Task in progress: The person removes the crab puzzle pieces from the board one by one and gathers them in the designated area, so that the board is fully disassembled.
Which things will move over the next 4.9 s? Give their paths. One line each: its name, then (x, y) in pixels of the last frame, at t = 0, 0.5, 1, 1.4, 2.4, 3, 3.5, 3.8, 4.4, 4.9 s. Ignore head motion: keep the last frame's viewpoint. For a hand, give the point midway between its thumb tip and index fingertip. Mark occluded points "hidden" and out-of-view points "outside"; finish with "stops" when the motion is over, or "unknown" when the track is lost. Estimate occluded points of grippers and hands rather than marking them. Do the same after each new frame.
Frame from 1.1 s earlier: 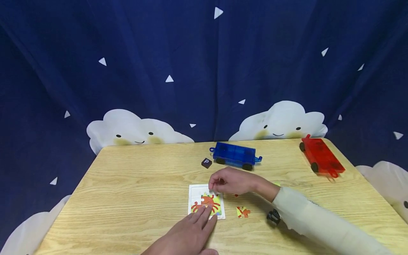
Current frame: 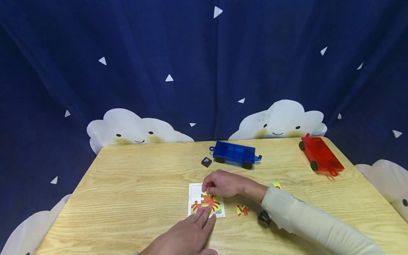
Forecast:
orange crab body puzzle piece: (207, 200) (207, 199) (207, 199) (207, 199) (207, 200) (207, 198) (219, 189) (233, 195) (258, 204) (260, 205)
right hand: (207, 192) (208, 192) (208, 192) (207, 191) (205, 191) (206, 189) (218, 181) (231, 185) (256, 194) (258, 196)

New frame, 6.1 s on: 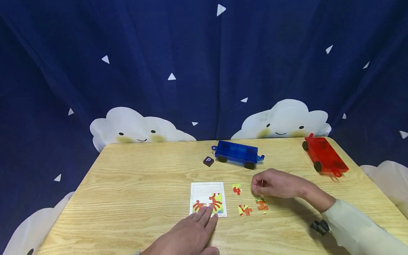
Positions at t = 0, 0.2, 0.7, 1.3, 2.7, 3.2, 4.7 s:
yellow edge puzzle piece with crab arm and orange tab: (217, 198) (217, 198) (217, 198) (217, 198) (217, 198) (219, 196) (282, 204)
right hand: (256, 192) (247, 191) (222, 190) (217, 193) (214, 192) (217, 190) (278, 197)

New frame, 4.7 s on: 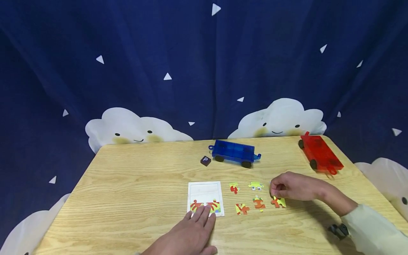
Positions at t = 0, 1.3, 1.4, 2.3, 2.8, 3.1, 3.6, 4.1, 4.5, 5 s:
right hand: (275, 195) (268, 190) (263, 190) (202, 193) (199, 195) (199, 197) (199, 197) stops

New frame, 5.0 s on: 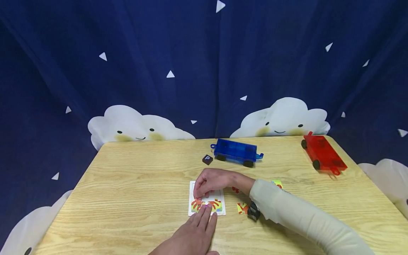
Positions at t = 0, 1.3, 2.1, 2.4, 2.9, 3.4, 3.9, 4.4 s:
corner puzzle piece with red crab legs: (196, 205) (220, 192) (248, 225) (249, 229) stops
right hand: (197, 196) (221, 184) (249, 215) (249, 220) (250, 219) (248, 213) (229, 200) (211, 199)

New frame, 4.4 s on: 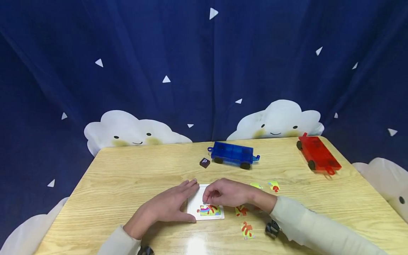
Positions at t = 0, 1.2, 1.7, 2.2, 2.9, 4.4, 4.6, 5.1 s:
rainbow-striped edge puzzle piece: (205, 210) (205, 211) (205, 211) (206, 211) (206, 211) (265, 225) (267, 227) (268, 228)
right hand: (208, 202) (210, 204) (209, 204) (206, 204) (207, 204) (264, 218) stops

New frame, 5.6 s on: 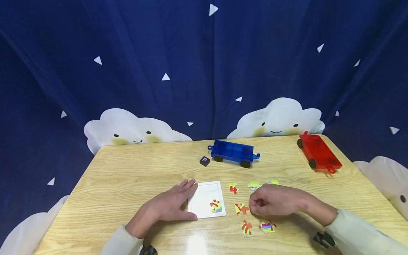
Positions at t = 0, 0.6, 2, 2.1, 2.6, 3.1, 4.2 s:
corner puzzle piece with crab legs and rainbow patch: (216, 206) (216, 206) (216, 206) (216, 206) (221, 203) (252, 202) (286, 222)
right hand: (257, 212) (221, 201) (217, 199) (217, 199) (221, 193) (252, 192) (285, 211)

